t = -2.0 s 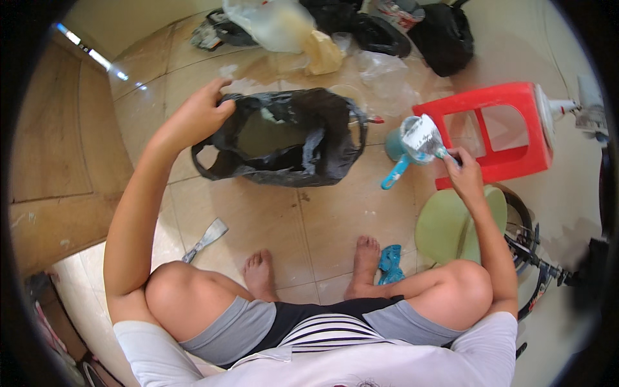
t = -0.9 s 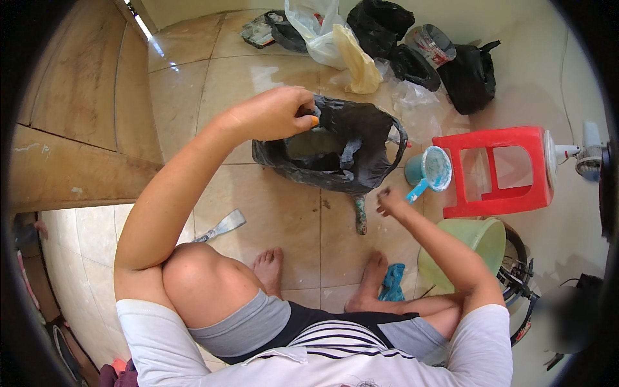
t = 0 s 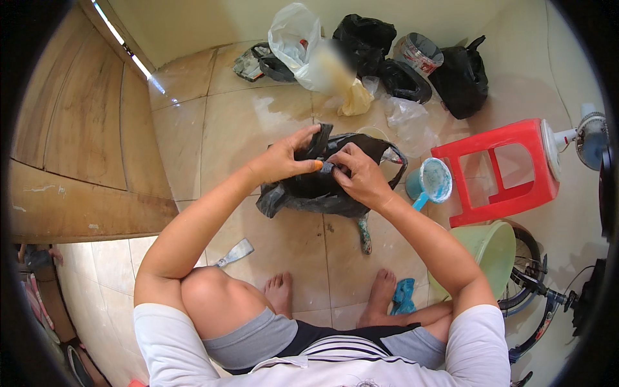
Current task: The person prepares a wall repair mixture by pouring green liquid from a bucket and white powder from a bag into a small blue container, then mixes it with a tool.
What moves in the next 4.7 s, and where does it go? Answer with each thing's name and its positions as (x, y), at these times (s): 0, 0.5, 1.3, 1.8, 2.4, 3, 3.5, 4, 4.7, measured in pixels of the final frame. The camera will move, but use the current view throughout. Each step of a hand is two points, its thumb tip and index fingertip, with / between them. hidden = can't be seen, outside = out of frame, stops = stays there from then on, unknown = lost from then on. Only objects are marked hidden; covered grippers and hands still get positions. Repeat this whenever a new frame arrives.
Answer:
black plastic bag of powder: (329, 179) (330, 179) (325, 177) (329, 177) (328, 180) (329, 174) (327, 169) (331, 168) (314, 135)
left hand: (319, 166)/(320, 131) (331, 174)/(333, 155) (323, 147)/(319, 150) (320, 166)/(319, 156) (319, 170)/(319, 163) (307, 192)/(310, 186) (270, 217)/(251, 197) (271, 140)/(276, 138) (290, 80)/(291, 55)
right hand: (337, 170)/(334, 161) (335, 162)/(331, 156) (330, 156)/(331, 156) (325, 168)/(328, 157) (326, 153)/(326, 159) (343, 151)/(347, 151) (366, 151)/(382, 127) (396, 155)/(406, 155) (320, 80)/(329, 73)

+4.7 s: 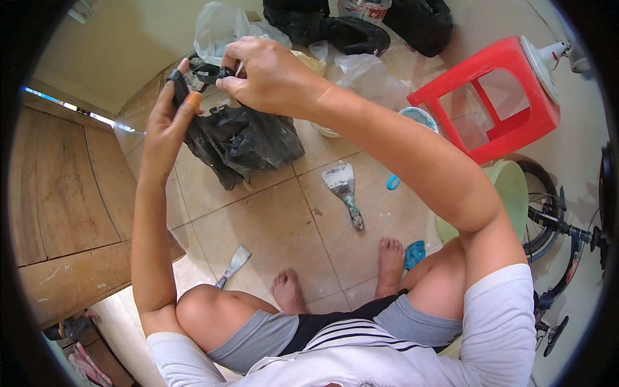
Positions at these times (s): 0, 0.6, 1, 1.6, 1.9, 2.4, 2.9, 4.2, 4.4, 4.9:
black plastic bag of powder: (244, 137) (251, 149) (236, 153) (240, 148) (240, 144) (247, 143) stops
white plastic bag: (227, 31) (227, 31) (227, 31) (227, 31) (227, 31) (227, 31) (227, 31) (221, 43) (232, 48) outside
left hand: (196, 96)/(192, 68) (228, 117)/(230, 110) (210, 105)/(217, 110) (221, 123)/(217, 109) (219, 129)/(215, 114) (241, 175)/(244, 165) (213, 123)/(190, 137) (223, 124)/(193, 138) (224, 122)/(196, 136) unknown
right hand: (219, 83)/(230, 69) (222, 96)/(231, 98) (225, 117)/(228, 112) (230, 120)/(230, 114) (221, 109)/(221, 116) (263, 108)/(272, 110) (282, 48)/(289, 41) (246, 34)/(249, 28) (254, 19)/(258, 24) outside

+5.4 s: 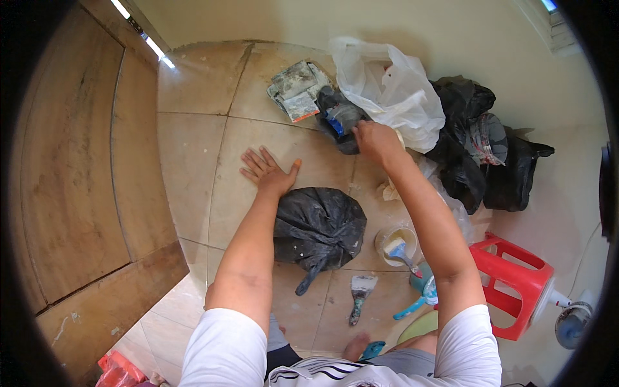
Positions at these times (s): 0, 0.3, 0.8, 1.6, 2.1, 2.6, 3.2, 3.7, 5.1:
small dark grey plastic bag: (340, 120) (335, 119) (345, 125) (416, 336) (430, 373) (425, 384) (419, 378) (411, 375) (411, 374)
blue and white powder packet: (336, 123) (334, 122) (360, 118) (435, 322) (443, 363) (434, 375) (424, 372) (420, 368) (418, 373)
right hand: (348, 133)/(357, 133) (344, 124)/(349, 121) (373, 113)/(377, 115) (447, 318)/(448, 314) (467, 364)/(465, 363) (451, 384)/(455, 384) (419, 382)/(430, 382) (405, 380)/(422, 375) (435, 372)/(437, 370)

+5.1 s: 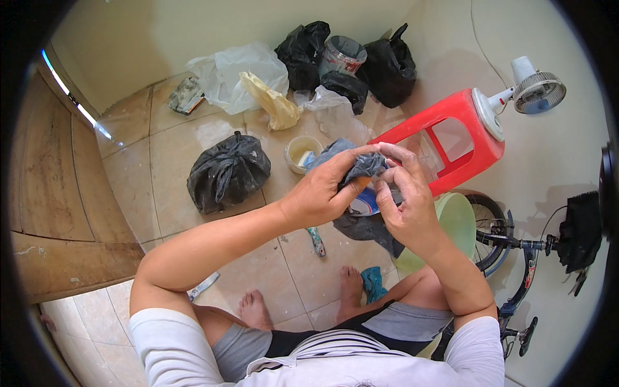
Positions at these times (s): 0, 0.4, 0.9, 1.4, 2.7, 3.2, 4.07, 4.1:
small dark grey plastic bag: (360, 203) (352, 234) (353, 201) (350, 213) (336, 208) (280, 170) (318, 212) (318, 215)
blue and white powder packet: (368, 198) (377, 198) (379, 182) (362, 170) (360, 162) (379, 163) (377, 181) (377, 181)
left hand: (364, 177)/(372, 156) (349, 176)/(351, 162) (376, 174)/(381, 155) (354, 136)/(356, 137) (339, 121)/(346, 123) (379, 190)/(376, 182) (360, 145)/(367, 123) (358, 145)/(363, 126)
right hand: (385, 185)/(385, 181) (407, 163)/(403, 165) (401, 164)/(401, 164) (392, 167)/(391, 147) (400, 146)/(395, 135) (377, 159)/(376, 173) (404, 169)/(405, 163) (404, 169)/(405, 164)

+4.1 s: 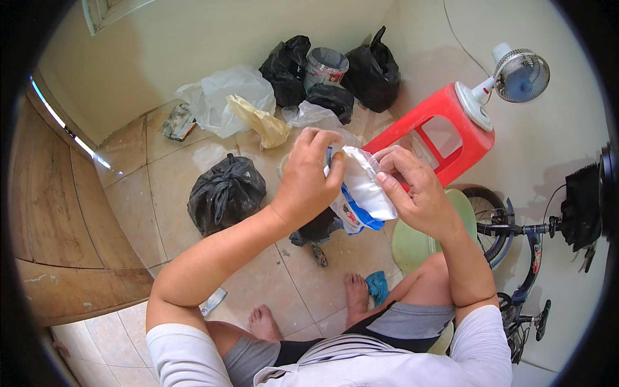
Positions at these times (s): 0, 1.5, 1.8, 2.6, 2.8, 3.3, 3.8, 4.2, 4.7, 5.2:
blue and white powder packet: (360, 191) (309, 215) (237, 230) (250, 253) (247, 264) (264, 276) (250, 285) (247, 283) stops
small green plastic cup: hidden (417, 243) (412, 245) (453, 223) (460, 206) (404, 175) (387, 172) stops
left hand: (339, 158)/(342, 139) (298, 186)/(276, 175) (195, 199)/(201, 179) (213, 269)/(194, 223) (214, 304)/(199, 241) (232, 297)/(220, 267) (217, 327)/(203, 274) (213, 329)/(199, 275) (209, 331)/(201, 271) (210, 327)/(203, 269)
right hand: (384, 176)/(385, 170) (423, 243)/(430, 232) (411, 252)/(422, 236) (461, 225)/(455, 225) (472, 208)/(463, 208) (413, 172)/(411, 178) (390, 171)/(403, 169) (387, 172)/(404, 165) (384, 173)/(402, 164) (387, 170)/(401, 170)

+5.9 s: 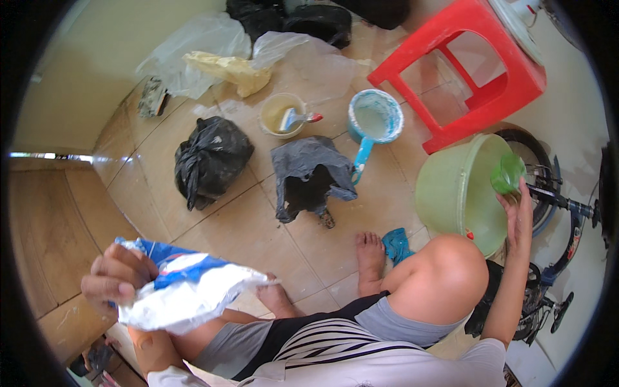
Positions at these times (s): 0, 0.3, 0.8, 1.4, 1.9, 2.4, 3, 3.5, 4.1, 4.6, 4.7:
narrow metal putty knife: (219, 272) (219, 272) (219, 272) (219, 272) (219, 272) (219, 272) (224, 274) (195, 272) (249, 52) (397, 103) (386, 111)
blue and white powder packet: (186, 286) (160, 241) (164, 218) (179, 221) (243, 201) (237, 184) (236, 180) (230, 182) (247, 168) stops
left hand: (144, 312)/(127, 288) (114, 288)/(98, 228) (139, 239)/(115, 206) (163, 225)/(146, 190) (94, 207)/(144, 192) (201, 260)/(195, 259) (227, 288)/(217, 283) (203, 282)/(195, 278) (231, 106)/(231, 104) (257, 237)/(252, 230) (258, 233)/(253, 224)
right hand: (521, 180)/(511, 174) (475, 191)/(468, 194) (505, 160)/(504, 156) (204, 202)/(203, 196) (245, 186)/(247, 183) (238, 162)/(233, 161) (238, 162)/(232, 157) (230, 168)/(228, 152) (272, 100)/(285, 88) (412, 94)/(421, 92) (393, 106)/(401, 104)

